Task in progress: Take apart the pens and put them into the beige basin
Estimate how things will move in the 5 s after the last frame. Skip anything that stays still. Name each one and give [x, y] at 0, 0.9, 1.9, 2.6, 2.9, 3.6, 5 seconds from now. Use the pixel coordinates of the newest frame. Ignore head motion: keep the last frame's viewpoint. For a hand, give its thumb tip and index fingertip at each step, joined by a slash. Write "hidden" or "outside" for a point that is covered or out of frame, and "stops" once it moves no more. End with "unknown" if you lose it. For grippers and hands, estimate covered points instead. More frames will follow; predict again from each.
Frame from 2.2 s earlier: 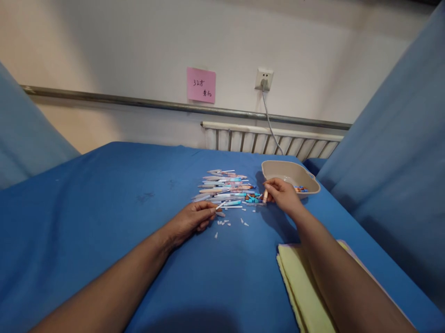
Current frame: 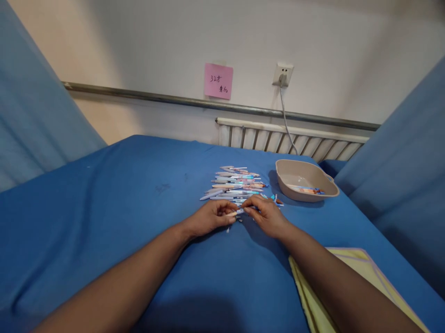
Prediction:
white pen: [235, 214] [241, 215] [237, 217] [236, 216] [243, 211] [244, 213] [299, 189]
left hand: [239, 221]/[240, 214] [240, 222]/[239, 216] [239, 222]/[239, 214] [239, 222]/[239, 215] [239, 216]/[239, 214] [239, 213]/[241, 213] [218, 184]/[216, 183]
right hand: [246, 209]/[241, 210] [241, 218]/[241, 213] [242, 221]/[245, 223] [241, 217]/[242, 220] [240, 216]/[241, 212] [240, 217]/[240, 219] [314, 187]/[305, 189]

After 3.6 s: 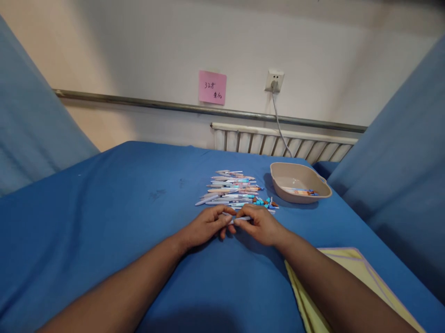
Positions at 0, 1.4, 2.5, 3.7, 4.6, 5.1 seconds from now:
white pen: [240, 218] [294, 192] hidden hidden hidden hidden
pale pinkish-grey pen barrel: hidden [227, 211] [225, 216] [205, 197] [215, 203] [215, 205]
left hand: [234, 219]/[237, 218] [214, 189]/[212, 188] [223, 217]/[226, 214] [213, 198]/[214, 198] [220, 207]/[223, 202] [221, 207]/[224, 203]
right hand: [236, 222]/[236, 224] [308, 189]/[300, 191] [245, 216]/[240, 213] [247, 214]/[243, 213] [251, 210]/[247, 210] [251, 210]/[247, 211]

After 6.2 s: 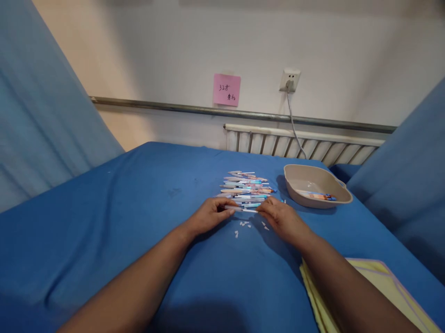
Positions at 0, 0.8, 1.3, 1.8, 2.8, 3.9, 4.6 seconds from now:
orange pen top section: hidden hidden hidden [273, 198] [263, 216] [261, 217] [259, 219]
pale pinkish-grey pen barrel: [232, 209] [248, 215] [244, 209] [246, 212] [244, 218] [241, 217] [244, 220]
thin white pen refill: [250, 211] [257, 212] [253, 200] [257, 206] hidden hidden hidden
left hand: [237, 212]/[240, 210] [248, 219]/[248, 224] [247, 214]/[247, 213] [248, 218]/[246, 216] [249, 221]/[250, 222] stops
right hand: [261, 213]/[256, 214] [264, 204]/[251, 196] [279, 220]/[281, 219] [270, 198]/[274, 196] [256, 219]/[255, 219] [253, 220]/[256, 217] [252, 220]/[254, 223]

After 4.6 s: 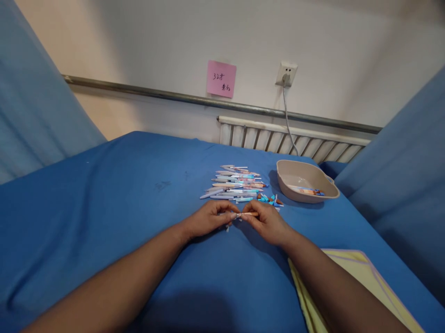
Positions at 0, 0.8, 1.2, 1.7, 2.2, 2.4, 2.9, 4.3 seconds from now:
orange pen top section: [250, 215] [264, 220] [271, 222] stops
pale pinkish-grey pen barrel: [234, 216] [227, 193] [231, 199] [235, 201] [238, 208] [234, 214] [234, 214] [235, 219]
left hand: [239, 217]/[241, 217] [226, 195]/[224, 198] [231, 200]/[229, 203] [232, 204]/[231, 205] [236, 211]/[235, 212] [238, 220]/[239, 214] [238, 220]/[239, 218] [239, 222]/[242, 221]
right hand: [243, 216]/[245, 218] [268, 210]/[269, 210] [271, 207]/[266, 206] [260, 205]/[256, 205] [256, 209]/[252, 208] [250, 214]/[246, 214] [251, 215]/[244, 214] [246, 214]/[245, 215]

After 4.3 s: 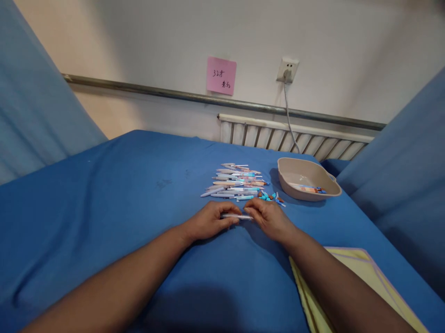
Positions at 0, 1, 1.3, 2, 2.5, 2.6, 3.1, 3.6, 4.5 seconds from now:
pale pinkish-grey pen barrel: [236, 216] [243, 209] [244, 209] [303, 160] [300, 170] [299, 172] [296, 179] stops
turquoise and white pen top section: hidden hidden hidden hidden hidden hidden [246, 196] [246, 196] [243, 206]
left hand: [240, 220]/[243, 218] [237, 211]/[237, 216] [240, 215]/[239, 220] [297, 164]/[290, 165] [304, 175]/[300, 172] [306, 174]/[300, 172] [233, 168]/[231, 166] [218, 195]/[221, 194] [220, 204]/[220, 204]
right hand: [246, 211]/[246, 213] [248, 209]/[249, 206] [246, 206]/[248, 210] [249, 196]/[248, 201] [249, 201]/[239, 190] [249, 202]/[241, 196] [261, 192]/[259, 195] [259, 198]/[254, 196] [250, 210]/[249, 208]

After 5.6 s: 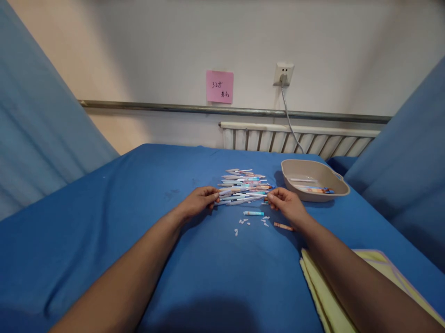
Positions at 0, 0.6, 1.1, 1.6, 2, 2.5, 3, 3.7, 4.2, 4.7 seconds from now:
pale blue-grey pen barrel: hidden [226, 197] [232, 195] [232, 196] [228, 197] [236, 204] [245, 213] [240, 226] stops
thin white pen refill: [259, 194] [258, 194] [258, 193] [258, 194] [255, 198] [253, 207] hidden hidden hidden hidden
left hand: [222, 195]/[222, 198] [222, 200]/[224, 205] [229, 200]/[229, 200] [230, 200]/[232, 200] [231, 202]/[231, 197] [239, 208]/[237, 206] [245, 216]/[241, 219] [218, 209]/[222, 207] [222, 203]/[229, 198] [219, 203]/[224, 202]
right hand: [267, 194]/[269, 199] [267, 195]/[270, 200] [268, 193]/[270, 199] [266, 195]/[269, 200] [265, 197]/[268, 202] [256, 204]/[253, 209] [254, 208]/[254, 213] [249, 221]/[251, 227] stops

